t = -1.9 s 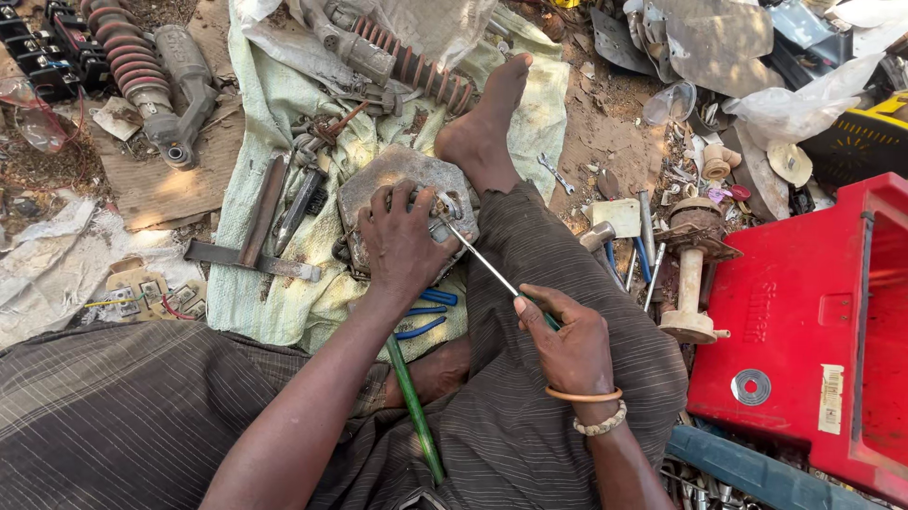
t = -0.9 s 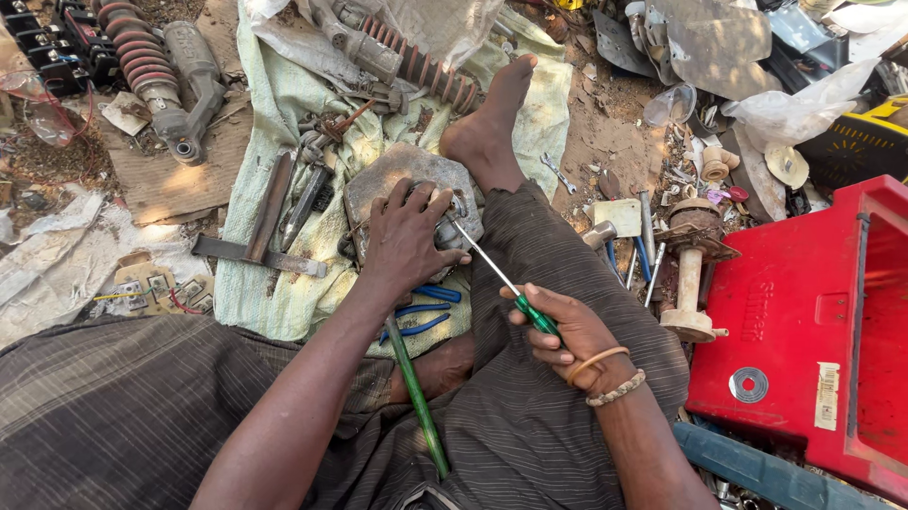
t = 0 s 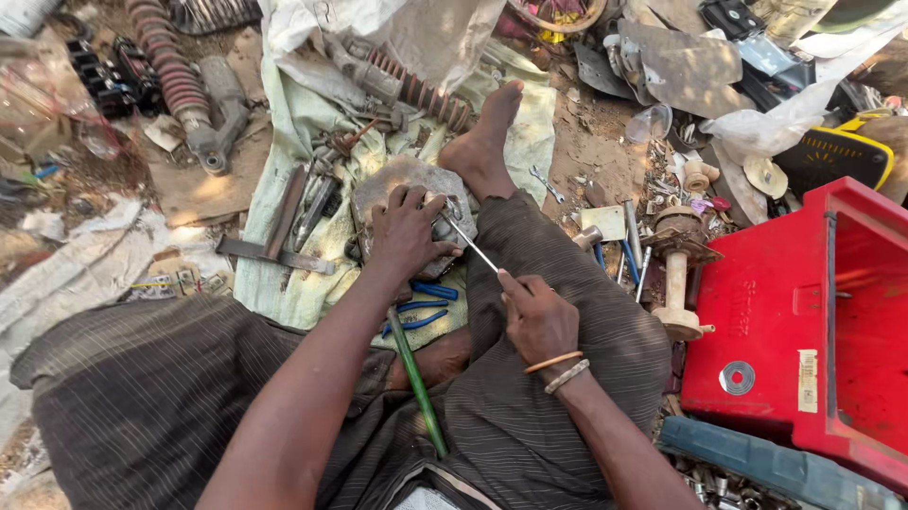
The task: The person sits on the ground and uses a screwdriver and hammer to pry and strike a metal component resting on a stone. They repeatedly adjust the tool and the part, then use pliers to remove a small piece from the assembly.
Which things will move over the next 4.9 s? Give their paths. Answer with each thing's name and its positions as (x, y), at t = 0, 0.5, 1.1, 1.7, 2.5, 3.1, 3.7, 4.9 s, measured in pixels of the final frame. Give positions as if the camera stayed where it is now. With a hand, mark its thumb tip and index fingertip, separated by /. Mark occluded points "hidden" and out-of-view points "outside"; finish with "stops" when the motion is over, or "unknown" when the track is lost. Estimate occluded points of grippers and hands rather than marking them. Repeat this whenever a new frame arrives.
green-handled screwdriver: (497, 271) (503, 287) (510, 279) (510, 270) (515, 270) (511, 270) (510, 274) (541, 263)
left hand: (454, 255)/(439, 197) (455, 263)/(435, 205) (456, 261)/(430, 204) (457, 259)/(430, 200) (459, 259)/(430, 198) (458, 261)/(430, 200) (455, 258)/(427, 198) (440, 231)/(442, 229)
right hand: (516, 295)/(511, 269) (520, 282)/(506, 286) (529, 284)/(530, 292) (534, 284)/(535, 277) (539, 284)/(540, 273) (540, 283)/(537, 286) (524, 291)/(531, 281) (562, 281)/(562, 277)

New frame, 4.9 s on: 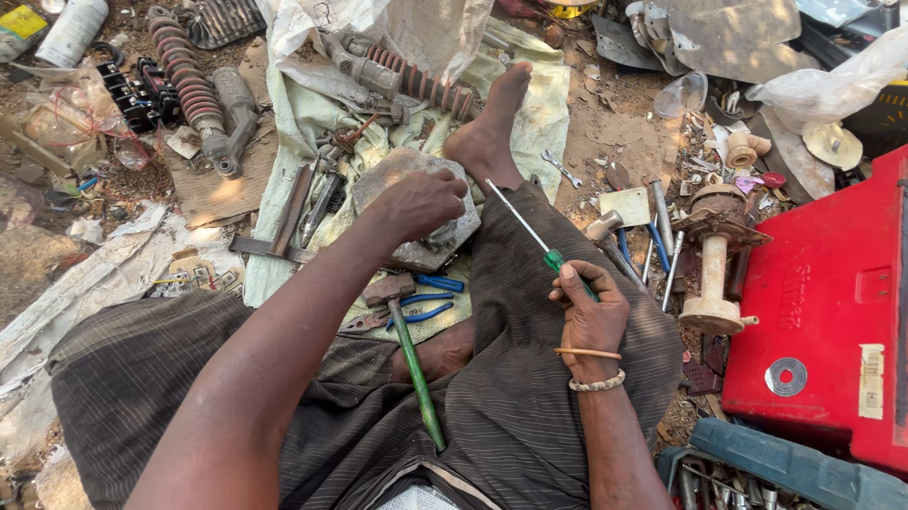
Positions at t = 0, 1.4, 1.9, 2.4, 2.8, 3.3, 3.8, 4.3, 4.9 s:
green-handled screwdriver: (546, 251) (687, 271) hidden hidden hidden hidden hidden hidden hidden
metal carburetor with yellow floats: (437, 215) (383, 218) (383, 218) (383, 218) (383, 218) (383, 218) (383, 218) (410, 195) (418, 186)
small dark metal carburetor cover: hidden (418, 235) (464, 194) (489, 222) (335, 322) (317, 330) hidden hidden hidden
left hand: (445, 218)/(448, 216) (414, 261)/(377, 245) (423, 288)/(413, 268) (416, 285)/(409, 268) (147, 350)/(119, 329) (108, 379)/(81, 361) (306, 311)/(284, 281) (406, 215)/(381, 179) (401, 202)/(397, 172)
right hand: (568, 271)/(570, 267) (698, 285)/(694, 283) (430, 256)/(455, 185) (494, 246)/(509, 198) (360, 314)/(337, 272) (323, 324)/(319, 278) (493, 230)/(500, 210) (473, 232)/(478, 215) (443, 269)/(454, 267)

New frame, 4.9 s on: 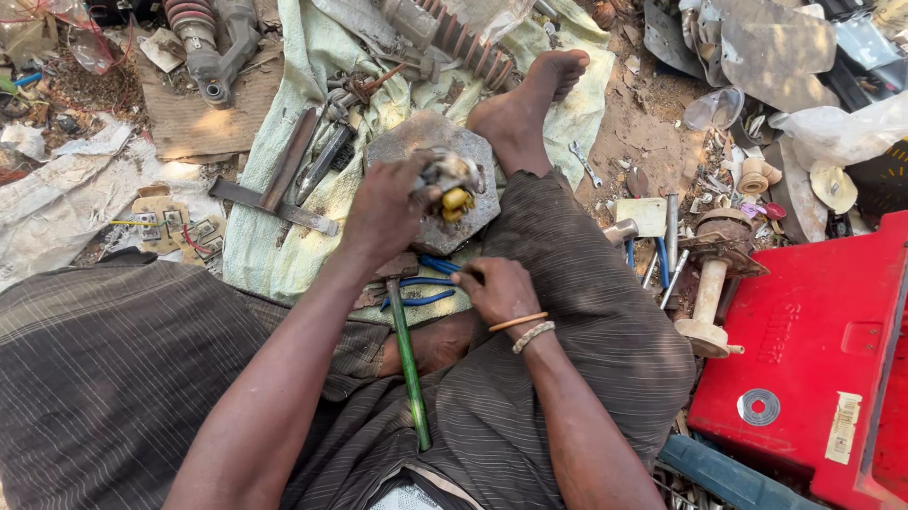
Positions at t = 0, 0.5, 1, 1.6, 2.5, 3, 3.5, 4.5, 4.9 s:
blue-handled pliers: (409, 292) (409, 292) (409, 292) (409, 292) (437, 323) (564, 312) (479, 290) (473, 278) (482, 282)
left hand: (424, 197)/(424, 162) (416, 181)/(403, 171) (419, 183)/(399, 175) (426, 190)/(410, 161) (433, 201)/(421, 161) (435, 196)/(426, 169) stops
right hand: (455, 276)/(464, 274) (445, 276)/(454, 270) (444, 276)/(453, 271) (446, 274)/(456, 267) (453, 339)/(470, 322) (542, 323)/(531, 294) (478, 298)/(470, 284) (469, 282)/(461, 288) (474, 282)/(469, 278)

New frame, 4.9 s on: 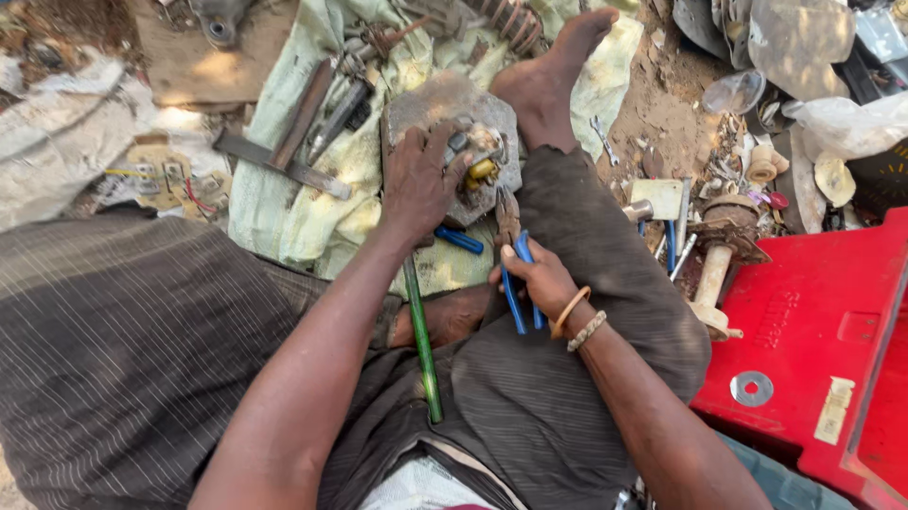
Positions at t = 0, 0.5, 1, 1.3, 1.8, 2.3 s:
blue-handled pliers: (514, 252) (518, 242) (520, 241) (518, 240) (519, 241) (479, 290)
right hand: (502, 251)/(494, 247) (513, 245)/(501, 243) (515, 245)/(503, 254) (508, 249)/(511, 252) (511, 246)/(506, 243) (470, 292)/(478, 303)

